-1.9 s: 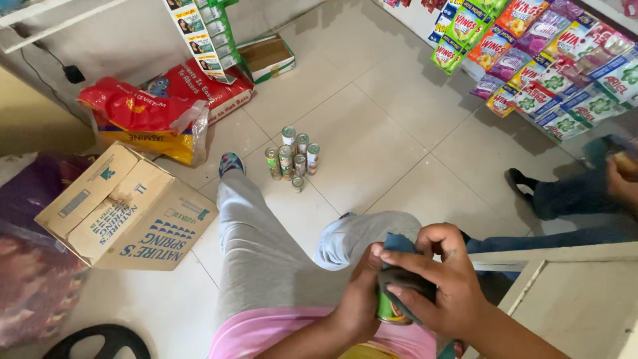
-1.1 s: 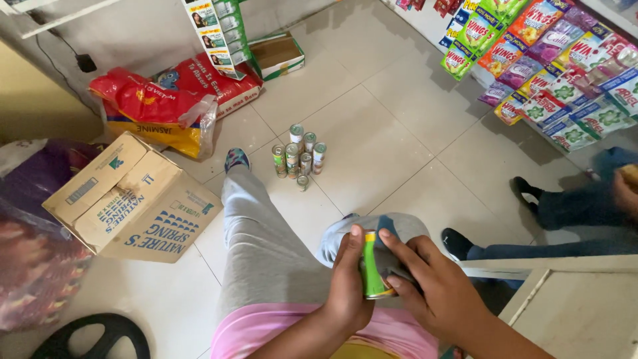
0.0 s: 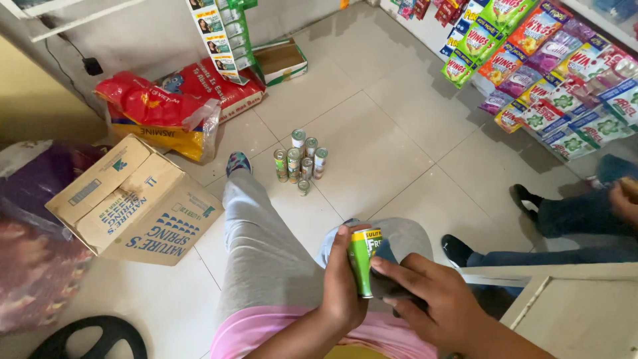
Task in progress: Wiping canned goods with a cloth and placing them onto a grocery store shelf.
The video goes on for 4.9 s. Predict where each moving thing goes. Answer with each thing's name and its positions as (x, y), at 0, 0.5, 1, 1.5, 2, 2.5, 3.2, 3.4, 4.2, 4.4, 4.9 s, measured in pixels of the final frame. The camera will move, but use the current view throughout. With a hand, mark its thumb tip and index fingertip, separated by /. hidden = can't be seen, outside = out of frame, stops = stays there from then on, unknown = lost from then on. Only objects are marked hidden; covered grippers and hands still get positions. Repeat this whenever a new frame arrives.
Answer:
green Fresca tuna can: (367, 261) (356, 262) (375, 273) (364, 266) (365, 264) (388, 291) (362, 262) (362, 261) (384, 288) (365, 274) (369, 259)
dark grey and blue cloth: (392, 276) (384, 272) (397, 253) (376, 295) (376, 287) (398, 256) (373, 297) (373, 296) (393, 259) (378, 276) (377, 287)
left hand: (338, 231)/(367, 231) (330, 232)/(359, 224) (354, 238)/(375, 233) (335, 229)/(367, 228) (340, 233)/(368, 235) (361, 247)/(388, 244) (335, 231)/(377, 227) (335, 231)/(375, 228) (359, 245)/(388, 240) (345, 240)/(375, 238) (343, 234)/(377, 229)
right hand: (394, 300)/(380, 256) (387, 300)/(382, 253) (393, 273)/(388, 238) (386, 319)/(369, 281) (384, 310)/(371, 269) (395, 277)/(388, 241) (378, 326)/(364, 285) (379, 324)/(363, 283) (391, 278)/(385, 241) (379, 298)/(371, 257) (382, 311)/(366, 270)

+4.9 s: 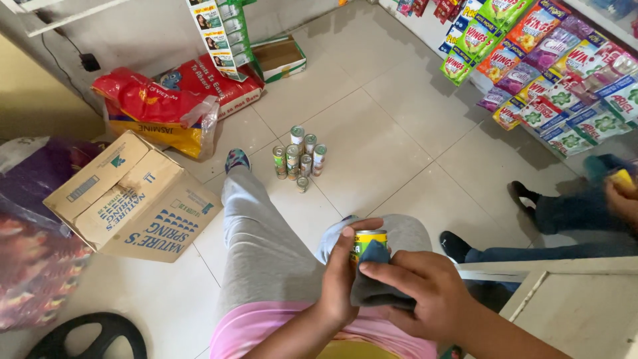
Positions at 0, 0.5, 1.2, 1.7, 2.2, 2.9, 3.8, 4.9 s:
green Fresca tuna can: (370, 254) (366, 269) (376, 280) (360, 256) (375, 282) (361, 261) (374, 281) (362, 260)
dark grey and blue cloth: (378, 282) (380, 272) (386, 262) (376, 282) (398, 261) (376, 296) (388, 269) (374, 295)
left hand: (344, 230)/(378, 225) (346, 233)/(377, 225) (354, 236)/(385, 235) (334, 228)/(377, 226) (355, 239)/(383, 246) (333, 225)/(382, 231) (349, 236)/(380, 243) (330, 226)/(369, 236)
right hand: (383, 306)/(367, 264) (382, 296)/(372, 255) (388, 282)/(380, 242) (378, 311)/(368, 266) (395, 280)/(389, 243) (374, 328)/(367, 279) (387, 291)/(381, 250) (369, 320)/(364, 277)

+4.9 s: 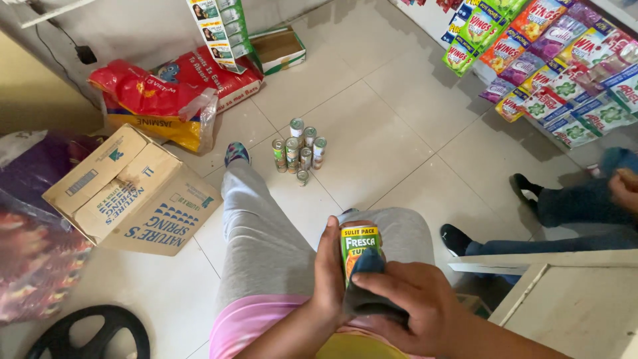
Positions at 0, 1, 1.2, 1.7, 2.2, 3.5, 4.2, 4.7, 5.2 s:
green Fresca tuna can: (360, 254) (362, 253) (358, 254) (362, 254) (380, 278) (364, 256) (359, 250) (380, 279) (355, 251)
dark grey and blue cloth: (372, 290) (372, 282) (371, 291) (374, 288) (402, 248) (368, 289) (372, 282) (398, 247) (372, 284)
left hand: (328, 220)/(368, 230) (336, 222)/(371, 229) (328, 220)/(368, 224) (336, 224)/(371, 227) (366, 234)/(379, 241) (337, 224)/(379, 229) (330, 226)/(370, 226) (359, 233)/(390, 236) (327, 222)/(370, 230)
right hand: (367, 315)/(362, 272) (372, 308)/(364, 264) (366, 323)/(360, 275) (375, 316)/(364, 271) (398, 259)/(395, 228) (366, 312)/(359, 270) (371, 305)/(361, 265) (391, 260)/(388, 230) (376, 312)/(362, 268)

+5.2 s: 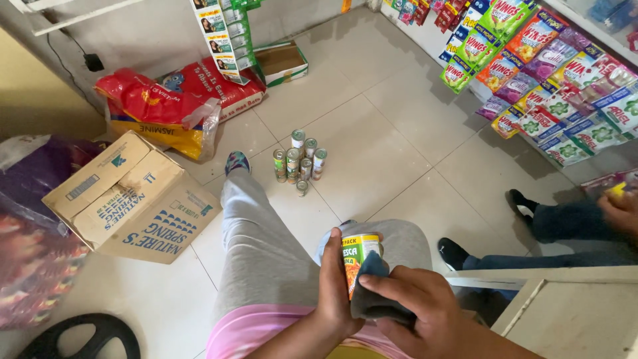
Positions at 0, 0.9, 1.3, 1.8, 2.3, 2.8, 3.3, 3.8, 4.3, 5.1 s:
green Fresca tuna can: (359, 261) (360, 261) (381, 290) (359, 262) (385, 291) (369, 265) (381, 290) (365, 259) (378, 288) (380, 291)
dark grey and blue cloth: (376, 294) (374, 296) (395, 271) (374, 291) (403, 259) (371, 303) (399, 259) (374, 299) (391, 265) (398, 259)
left hand: (332, 232)/(374, 240) (335, 232)/(374, 250) (358, 242)/(388, 252) (333, 233)/(367, 247) (366, 244)/(400, 251) (349, 233)/(377, 246) (365, 243)/(384, 248) (340, 226)/(374, 235) (359, 240)/(389, 248) (363, 244)/(384, 253)
right hand: (380, 322)/(367, 278) (380, 317)/(366, 276) (393, 291)/(383, 254) (375, 313)/(367, 270) (396, 274)/(390, 240) (367, 330)/(358, 285) (397, 273)/(389, 237) (375, 324)/(361, 280) (389, 284)/(382, 244) (393, 274)/(388, 241)

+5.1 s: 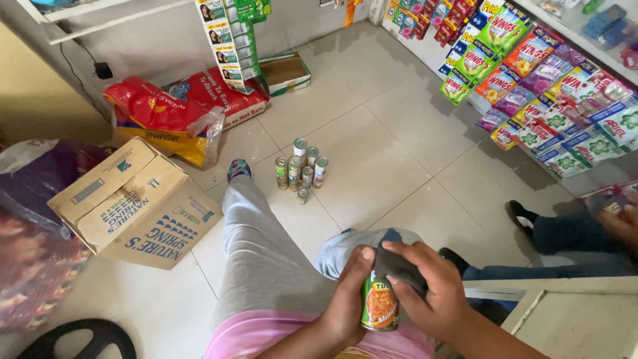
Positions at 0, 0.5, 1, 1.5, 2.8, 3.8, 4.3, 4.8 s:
green Fresca tuna can: (380, 296) (363, 265) (372, 289) (361, 267) (360, 268) (365, 265) (375, 295) (365, 276)
dark grey and blue cloth: (397, 263) (372, 308) (387, 273) (375, 296) (376, 297) (380, 293) (393, 275) (383, 285)
left hand: (363, 249)/(383, 259) (341, 233)/(370, 252) (355, 244)/(386, 258) (334, 235)/(381, 244) (338, 239)/(373, 252) (342, 236)/(380, 245) (358, 247)/(380, 256) (341, 244)/(366, 243)
right hand: (393, 278)/(388, 245) (370, 334)/(361, 290) (387, 291)/(379, 255) (375, 318)/(364, 280) (379, 321)/(364, 281) (384, 314)/(369, 276) (388, 290)/(385, 256) (382, 304)/(372, 265)

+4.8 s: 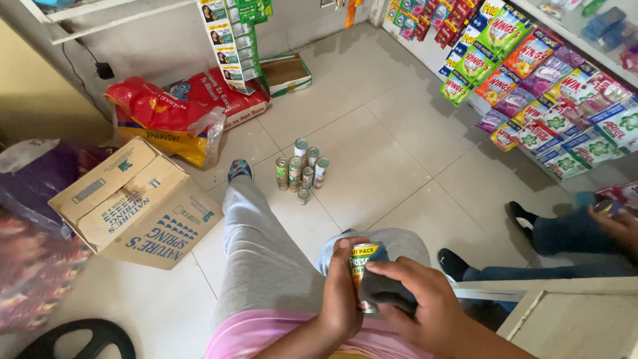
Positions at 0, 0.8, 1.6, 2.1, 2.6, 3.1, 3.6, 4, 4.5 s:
green Fresca tuna can: (366, 276) (362, 266) (363, 269) (384, 291) (359, 273) (388, 299) (374, 299) (362, 272) (371, 293)
dark grey and blue cloth: (384, 285) (378, 292) (377, 293) (403, 271) (376, 298) (406, 267) (391, 277) (376, 299) (391, 278)
left hand: (341, 244)/(367, 243) (336, 238)/(373, 238) (340, 240)/(374, 241) (365, 254)/(389, 253) (333, 238)/(374, 245) (369, 254)/(395, 262) (356, 251)/(383, 256) (338, 237)/(382, 247) (356, 246)/(385, 257)
right hand: (383, 304)/(373, 265) (380, 315)/(369, 275) (380, 313)/(370, 273) (398, 286)/(391, 253) (380, 319)/(368, 278) (399, 285)/(395, 249) (385, 294)/(389, 261) (376, 322)/(373, 284) (388, 297)/(392, 262)

